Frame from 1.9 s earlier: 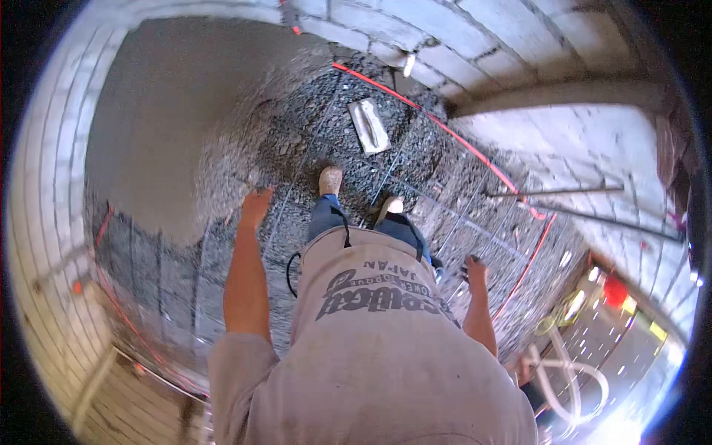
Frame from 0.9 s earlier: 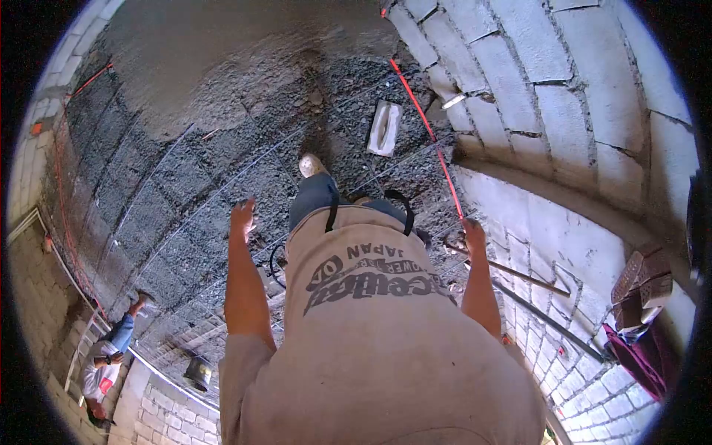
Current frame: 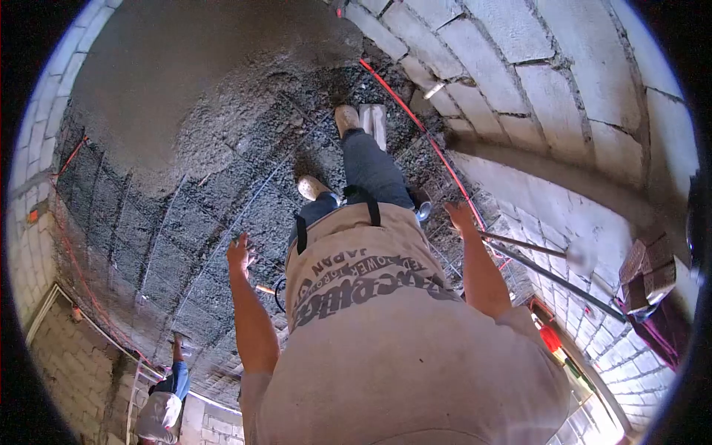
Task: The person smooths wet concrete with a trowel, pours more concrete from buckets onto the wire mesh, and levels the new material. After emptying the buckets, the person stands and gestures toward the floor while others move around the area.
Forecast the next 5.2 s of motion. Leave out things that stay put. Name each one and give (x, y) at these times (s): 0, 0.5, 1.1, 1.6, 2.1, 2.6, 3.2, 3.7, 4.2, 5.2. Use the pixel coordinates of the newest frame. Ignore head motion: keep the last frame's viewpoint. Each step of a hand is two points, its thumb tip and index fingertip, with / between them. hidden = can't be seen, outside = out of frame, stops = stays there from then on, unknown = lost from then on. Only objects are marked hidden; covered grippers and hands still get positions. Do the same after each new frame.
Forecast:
left hand: (245, 233)/(244, 236) (234, 188)/(230, 192) (229, 189)/(225, 193) (215, 173)/(211, 176) (279, 245)/(285, 247) (352, 262)/(359, 261) (306, 294)/(314, 289) (315, 306)/(322, 300) (349, 302)/(355, 294) (345, 282)/(351, 274)
right hand: (446, 202)/(452, 200) (453, 118)/(457, 123) (437, 226)/(437, 233) (442, 180)/(444, 182) (407, 50)/(408, 52) (337, 43)/(339, 42) (325, 82)/(332, 75) (287, 111)/(291, 104) (221, 135)/(224, 128) (198, 143)/(201, 134)

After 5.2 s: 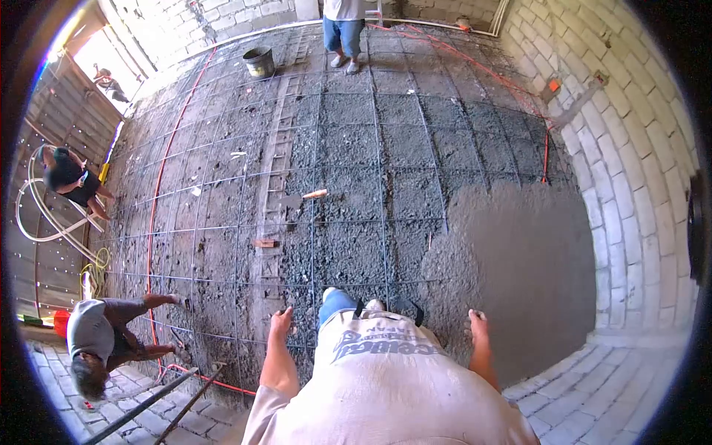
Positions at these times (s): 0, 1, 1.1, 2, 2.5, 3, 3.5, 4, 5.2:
left hand: (292, 306)/(291, 312) (290, 299)/(290, 304) (290, 300)/(290, 306) (289, 306)/(287, 310) (292, 304)/(290, 308) (289, 306)/(287, 309) (287, 307)/(285, 311) (290, 277)/(287, 279) (339, 242)/(328, 203)
right hand: (470, 311)/(471, 313) (465, 324)/(465, 328) (467, 324)/(467, 327) (460, 319)/(463, 320) (459, 319)/(459, 321) (462, 319)/(462, 322) (455, 322)/(456, 323) (467, 309)/(471, 311) (351, 225)/(372, 200)

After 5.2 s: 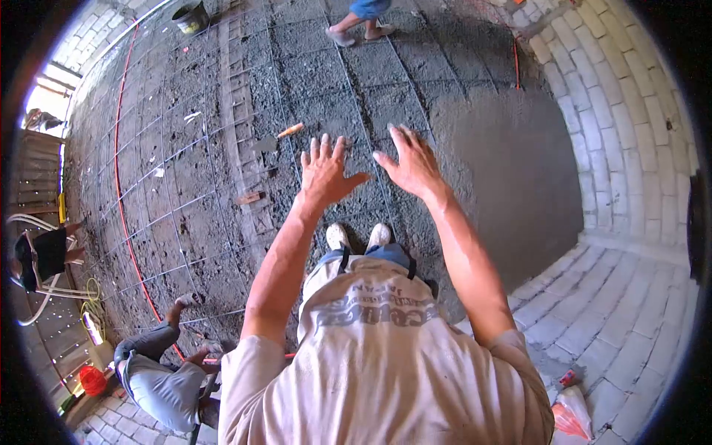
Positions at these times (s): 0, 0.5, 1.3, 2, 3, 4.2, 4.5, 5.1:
left hand: (366, 178)/(341, 136) (358, 208)/(337, 172) (361, 204)/(342, 168) (356, 206)/(337, 176) (284, 235)/(275, 242) (288, 216)/(271, 219) (296, 222)/(285, 229) (315, 241)/(308, 254)
right hand: (380, 156)/(396, 124) (400, 192)/(415, 165) (398, 180)/(414, 152) (402, 184)/(416, 159) (469, 231)/(478, 232) (383, 193)/(392, 181) (430, 200)/(439, 195) (460, 206)/(463, 207)

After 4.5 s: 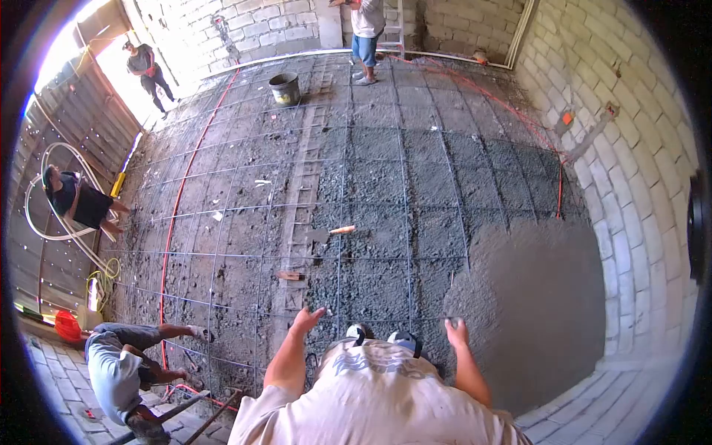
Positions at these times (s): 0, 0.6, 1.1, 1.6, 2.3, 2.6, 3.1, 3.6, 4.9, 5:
left hand: (323, 310)/(313, 312) (335, 330)/(325, 339) (338, 348)/(323, 357) (332, 351)/(322, 360) (330, 351)/(319, 359) (324, 344)/(312, 351) (313, 335)/(303, 342) (311, 337)/(305, 343) (294, 309)/(296, 280) (303, 301)/(298, 277)
right hand: (446, 321)/(456, 318) (474, 331)/(478, 332) (480, 317)/(483, 318) (473, 324)/(475, 327) (473, 328)/(475, 331) (470, 333)/(473, 335) (460, 342)/(469, 341) (460, 340)/(463, 341) (490, 320)/(481, 286) (483, 310)/(480, 286)

